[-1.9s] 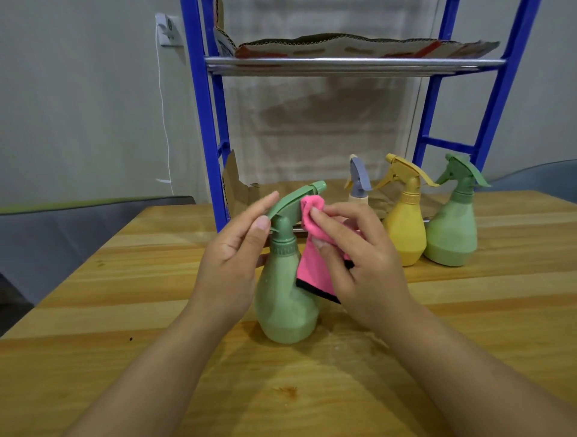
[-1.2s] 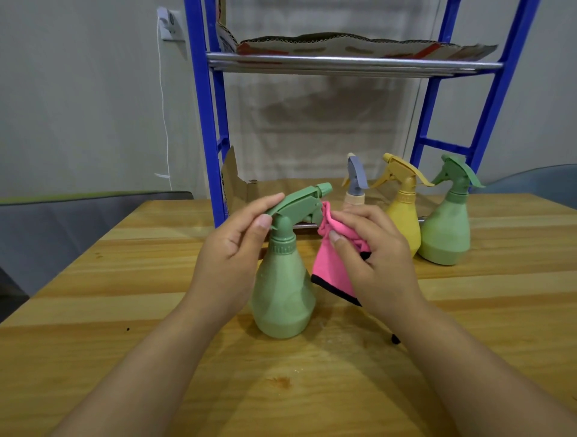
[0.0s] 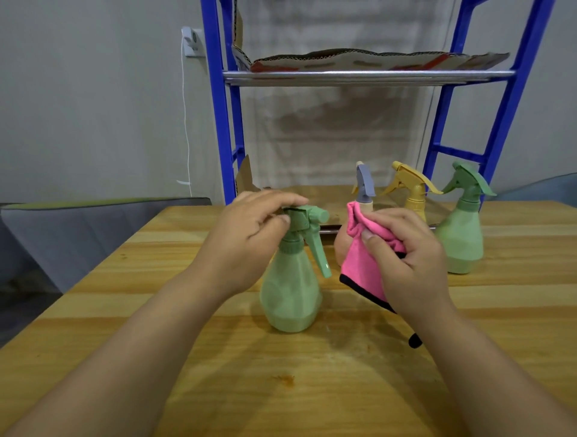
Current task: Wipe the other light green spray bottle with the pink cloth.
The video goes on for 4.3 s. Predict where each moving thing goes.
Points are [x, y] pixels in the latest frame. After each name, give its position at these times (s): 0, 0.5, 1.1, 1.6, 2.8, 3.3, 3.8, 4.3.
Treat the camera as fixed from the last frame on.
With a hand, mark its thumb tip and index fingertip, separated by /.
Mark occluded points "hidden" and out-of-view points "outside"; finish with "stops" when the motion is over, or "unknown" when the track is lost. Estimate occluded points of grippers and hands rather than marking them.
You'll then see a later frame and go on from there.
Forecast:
light green spray bottle: [290, 280] [297, 271] [284, 293] [282, 279] [290, 269] [280, 242] [288, 229] [286, 232]
pink cloth with black trim: [363, 259] [354, 262] [284, 251] [307, 245] [340, 277] [306, 252] [317, 222] [314, 225]
left hand: [285, 211]/[312, 197] [278, 203]/[291, 183] [261, 204]/[274, 191] [259, 202]/[276, 197] [297, 285]/[276, 233] [298, 261]/[282, 216] [286, 245]/[276, 217] [283, 246]/[277, 223]
right hand: [366, 231]/[358, 207] [355, 235]/[346, 212] [283, 234]/[289, 205] [317, 222]/[317, 200] [337, 254]/[333, 234] [301, 256]/[308, 211] [312, 222]/[310, 189] [313, 224]/[313, 186]

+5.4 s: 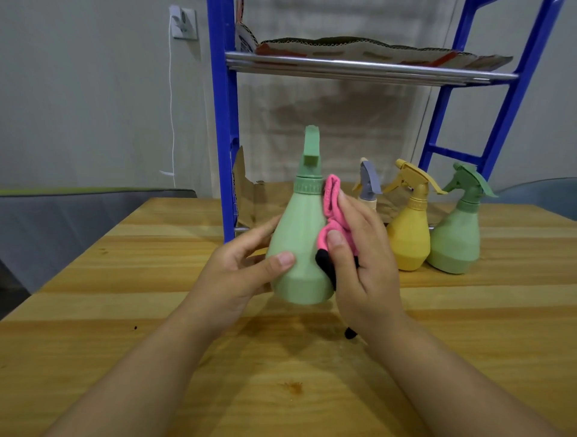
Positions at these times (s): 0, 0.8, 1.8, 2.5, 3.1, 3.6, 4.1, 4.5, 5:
light green spray bottle: [302, 234] [302, 229] [305, 234] [309, 226] [305, 230] [308, 241] [306, 247] [305, 239] [300, 249]
pink cloth with black trim: [332, 225] [334, 221] [337, 221] [339, 219] [335, 216] [340, 214] [341, 219] [344, 215] [331, 229]
left hand: [293, 260]/[294, 214] [281, 250]/[289, 217] [315, 267]/[302, 216] [291, 245]/[300, 216] [300, 268]/[302, 221] [310, 271]/[298, 212] [324, 298]/[307, 211] [316, 284]/[304, 211] [326, 302]/[305, 216]
right hand: [332, 226]/[334, 187] [328, 224]/[327, 188] [341, 220]/[334, 189] [346, 218]/[339, 185] [341, 219]/[341, 180] [340, 219]/[340, 181] [339, 217]/[331, 188] [341, 216]/[344, 182] [333, 220]/[329, 188]

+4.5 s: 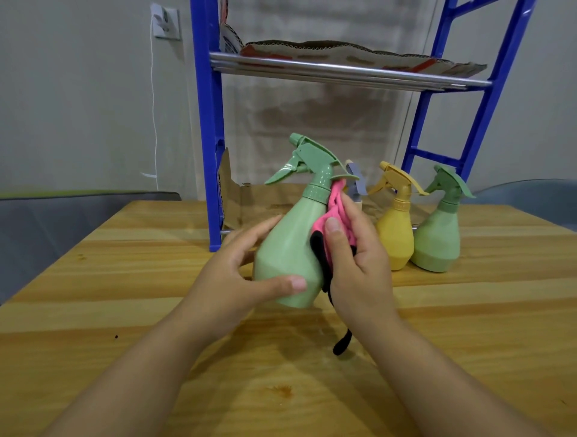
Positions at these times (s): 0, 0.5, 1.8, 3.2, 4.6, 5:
light green spray bottle: [293, 241] [288, 251] [282, 224] [277, 223] [294, 229] [290, 240]
pink cloth with black trim: [331, 216] [319, 230] [317, 233] [315, 236] [332, 237] [337, 248]
left hand: [305, 286]/[291, 213] [315, 304]/[292, 217] [291, 263]/[281, 212] [283, 251]/[272, 209] [289, 251]/[289, 227] [304, 266]/[287, 235]
right hand: [328, 218]/[331, 183] [321, 221]/[316, 189] [318, 234]/[318, 198] [307, 237]/[315, 195] [322, 241]/[329, 201] [327, 250]/[318, 217]

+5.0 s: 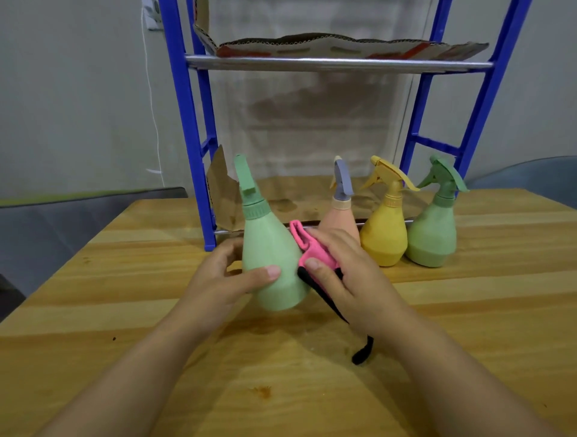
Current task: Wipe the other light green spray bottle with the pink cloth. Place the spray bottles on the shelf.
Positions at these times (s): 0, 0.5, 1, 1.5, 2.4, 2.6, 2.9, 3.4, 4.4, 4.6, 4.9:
light green spray bottle: [268, 248] [284, 244] [289, 231] stops
pink cloth with black trim: [315, 254] [356, 270] [383, 265] [443, 291] [512, 264] [506, 234] [527, 233] outside [554, 305] stops
left hand: [277, 277]/[268, 241] [300, 261]/[271, 231] [296, 254]/[269, 222] [419, 264]/[414, 246] [500, 220]/[540, 229] [526, 224]/[522, 214] [528, 198]/[511, 198] outside [413, 223]/[384, 208] [411, 208]/[373, 189] [414, 203]/[391, 197]
right hand: [303, 257]/[297, 223] [343, 278]/[328, 247] [374, 293]/[357, 234] [435, 295]/[413, 265] [536, 252]/[541, 263] [528, 212]/[506, 217] [544, 190]/[521, 192] outside [454, 222]/[453, 212] [435, 208]/[432, 197] [430, 208]/[427, 201]

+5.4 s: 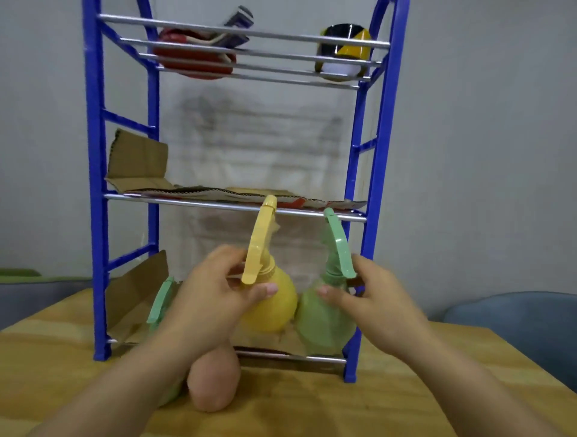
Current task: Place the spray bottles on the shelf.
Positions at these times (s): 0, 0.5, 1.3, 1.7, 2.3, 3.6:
light green spray bottle: [163, 311] [163, 311] [163, 311] [163, 311] [163, 311] [155, 325]
yellow spray bottle: [269, 288] [194, 116] [197, 165] [194, 164] [187, 161] [187, 161]
light green spray bottle: [326, 306] [287, 130] [293, 171] stops
peach spray bottle with purple trigger: [214, 371] [214, 371] [214, 371] [214, 371] [214, 371] [214, 347]
left hand: [278, 282]/[274, 256] [210, 112]/[205, 87] [209, 143]/[195, 131] [198, 147]/[185, 137] [166, 225]/[157, 229] [169, 327]/[164, 306]
right hand: [314, 283]/[320, 271] [284, 108]/[296, 92] [290, 148]/[300, 153] [291, 146]/[307, 155] [245, 216]/[263, 219] [201, 344]/[223, 326]

